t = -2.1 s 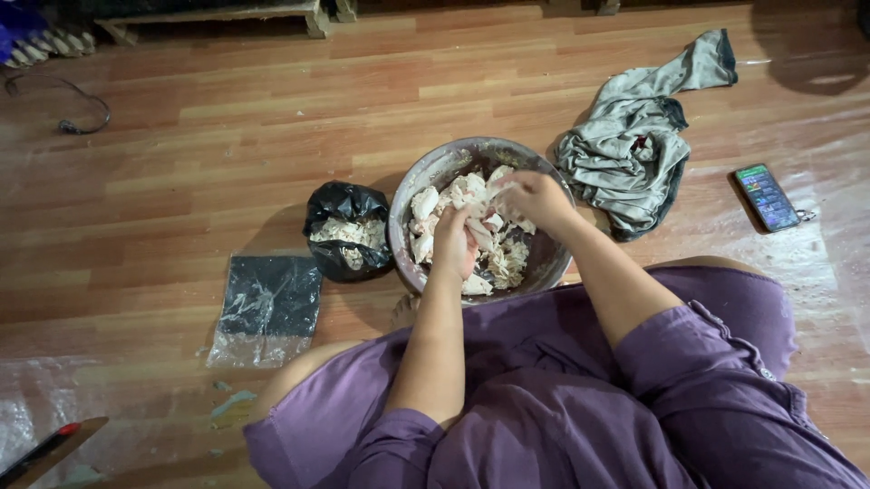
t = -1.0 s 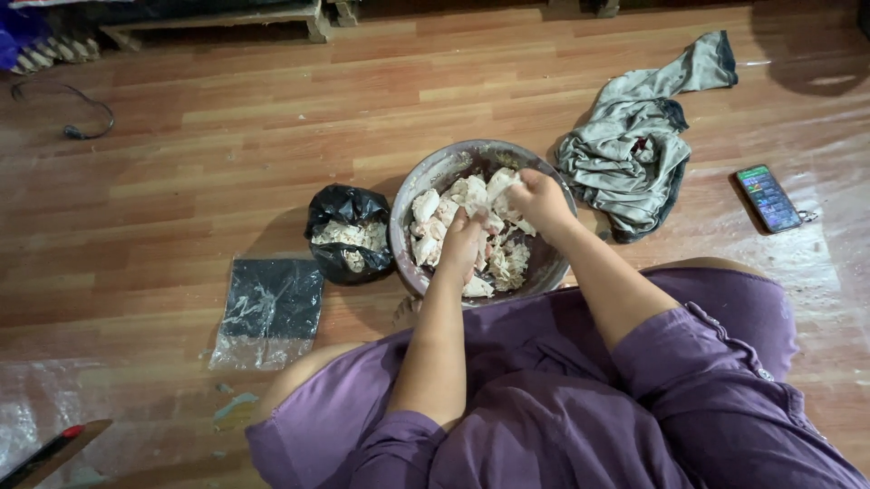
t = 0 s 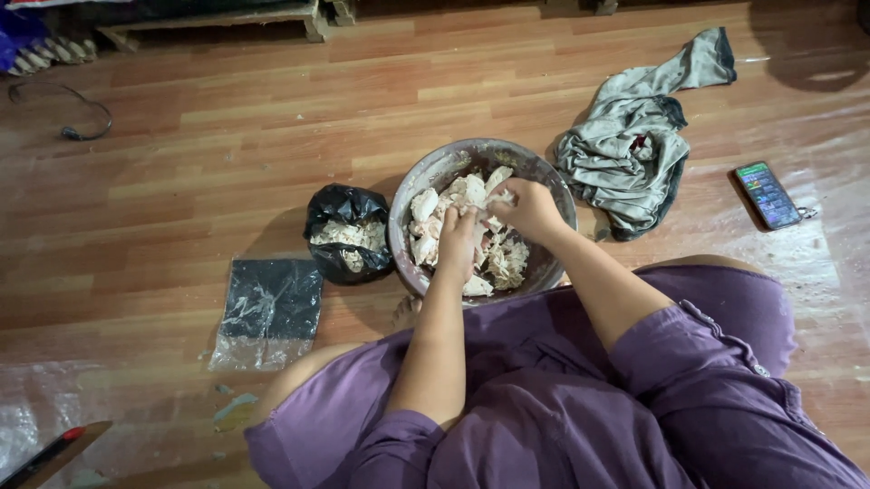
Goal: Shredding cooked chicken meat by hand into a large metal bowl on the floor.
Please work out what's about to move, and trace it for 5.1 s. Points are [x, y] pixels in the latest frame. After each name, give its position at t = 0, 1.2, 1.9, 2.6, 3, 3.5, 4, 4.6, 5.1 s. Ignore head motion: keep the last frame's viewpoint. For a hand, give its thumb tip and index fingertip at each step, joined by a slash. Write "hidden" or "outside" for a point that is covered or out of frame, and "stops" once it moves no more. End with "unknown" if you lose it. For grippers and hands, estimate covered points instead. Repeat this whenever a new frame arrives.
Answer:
piece of cooked chicken: [478, 215] [480, 212] [479, 212] [484, 211] [481, 210] [480, 210] [482, 212] [484, 214] [480, 234]
left hand: [471, 207]/[470, 212] [477, 206]/[479, 211] [485, 206]/[478, 203] [483, 205]/[482, 211] [479, 210]/[479, 213] [482, 211]/[477, 208] [485, 210]/[480, 210] [484, 212]/[486, 211] [447, 203]/[469, 211]

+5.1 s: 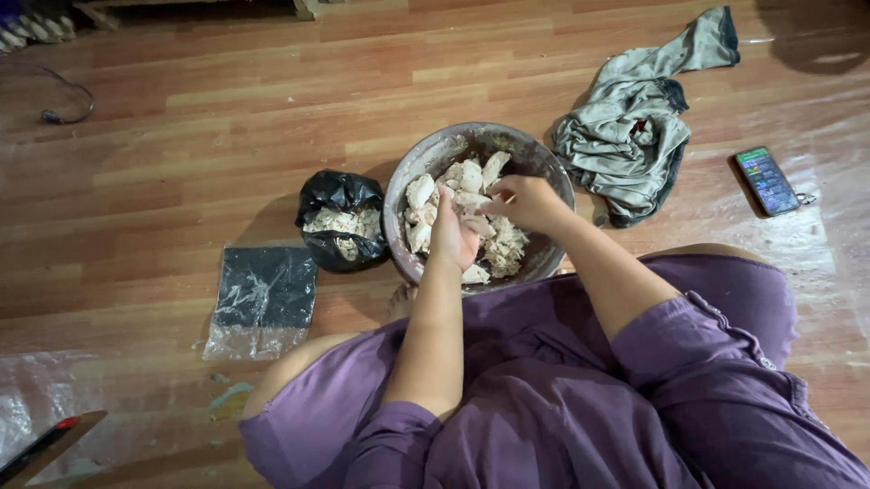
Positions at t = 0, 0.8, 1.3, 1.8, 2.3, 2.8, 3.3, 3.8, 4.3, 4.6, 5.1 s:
piece of cooked chicken: [477, 221] [483, 202] [479, 196] [472, 190] [479, 199] stops
left hand: [443, 189]/[466, 197] [491, 201]/[483, 191] [477, 195]/[479, 195] [474, 199]/[470, 197] [475, 191]/[477, 199] [472, 191]/[470, 203] [474, 194]/[477, 195] [475, 197]/[473, 194] [479, 197]/[467, 190] stops
right hand: [490, 211]/[496, 197] [494, 191]/[498, 194] [493, 191]/[496, 189] [494, 185]/[494, 173] [508, 173]/[503, 167] [512, 172]/[508, 170] [511, 171]/[507, 173] [513, 175]/[507, 171] [509, 177]/[507, 176] [495, 191]/[494, 187] [491, 191]/[492, 191]

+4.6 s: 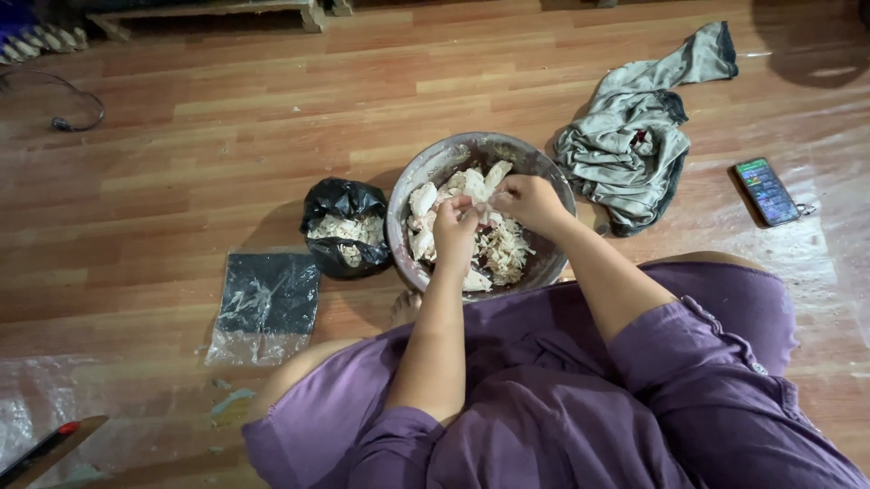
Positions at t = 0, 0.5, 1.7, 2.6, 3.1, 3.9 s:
piece of cooked chicken: [481, 208] [479, 206] [476, 208] [466, 213] [464, 213] [474, 221]
left hand: [480, 203]/[466, 201] [476, 202]/[468, 198] [475, 204]/[473, 199] [470, 205]/[465, 202] [475, 210]/[457, 200] [450, 198]/[462, 187]
right hand: [496, 200]/[495, 196] [492, 200]/[492, 199] [491, 202]/[488, 195] [514, 185]/[506, 180] [510, 182]/[507, 183] [478, 221]/[484, 209]

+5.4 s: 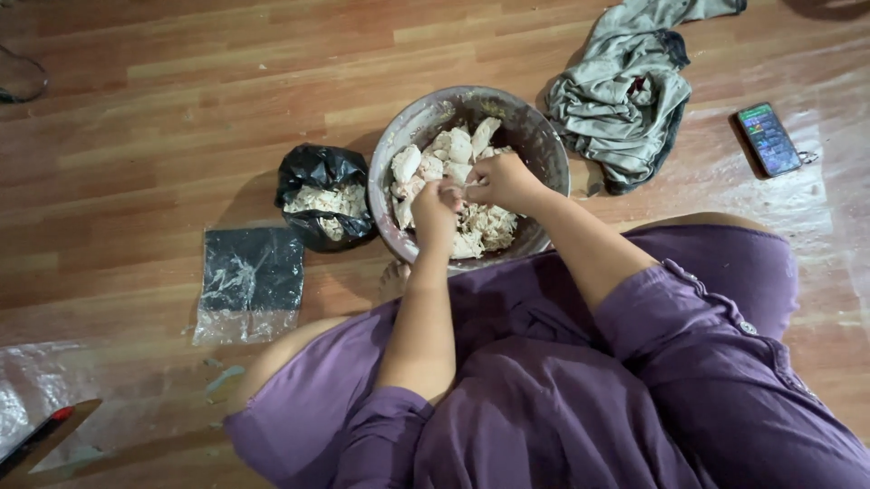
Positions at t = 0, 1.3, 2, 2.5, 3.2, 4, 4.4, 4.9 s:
pinkish chunk of cooked chicken: hidden [421, 194] [413, 148] [447, 157] [399, 173] [444, 178] [440, 177] [439, 143]
left hand: [451, 197]/[454, 188] [424, 205]/[412, 193] [414, 137]/[395, 136] [460, 136]/[436, 130] [397, 148]/[387, 149] [445, 160]/[441, 156] [438, 157]/[434, 156] [449, 143]/[445, 160]
right hand: [472, 193]/[470, 182] [435, 183]/[432, 187] [430, 136]/[427, 112] [461, 167]/[455, 132] [399, 131]/[397, 132] [477, 156]/[470, 143] [458, 143]/[456, 144] [457, 147]/[457, 132]

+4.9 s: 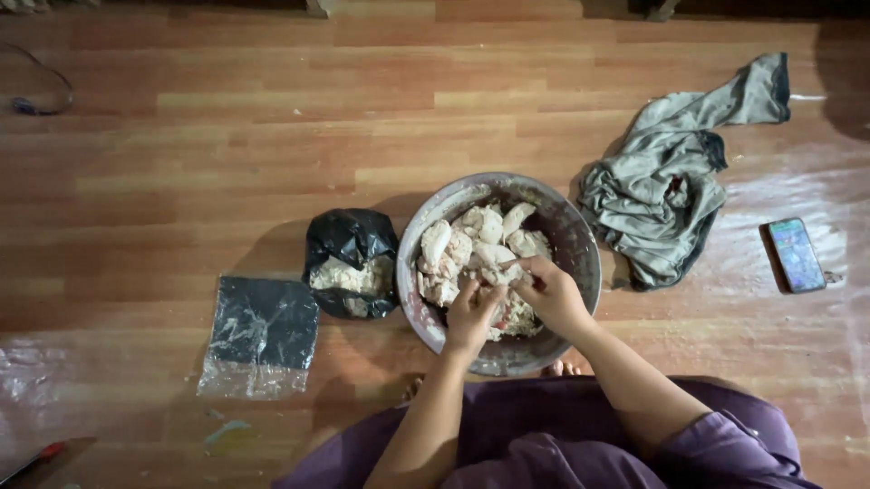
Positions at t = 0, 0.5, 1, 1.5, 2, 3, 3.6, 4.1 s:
pinkish chunk of cooked chicken: [493, 280] [493, 334] [490, 324] [494, 318] [499, 323] [492, 325] [484, 318] [488, 325]
left hand: [507, 291]/[498, 298] [495, 315]/[482, 304] [500, 309]/[485, 296] [493, 303]/[484, 297] [503, 314]/[501, 304] [498, 322]/[492, 306] [486, 312]/[477, 297] [506, 321]/[489, 298]
right hand: [511, 285]/[512, 268] [549, 302]/[544, 289] [532, 299]/[529, 297] [514, 310]/[518, 292] [517, 320]/[515, 300] [510, 324]/[509, 314] [535, 301]/[532, 299] [546, 303]/[544, 314]

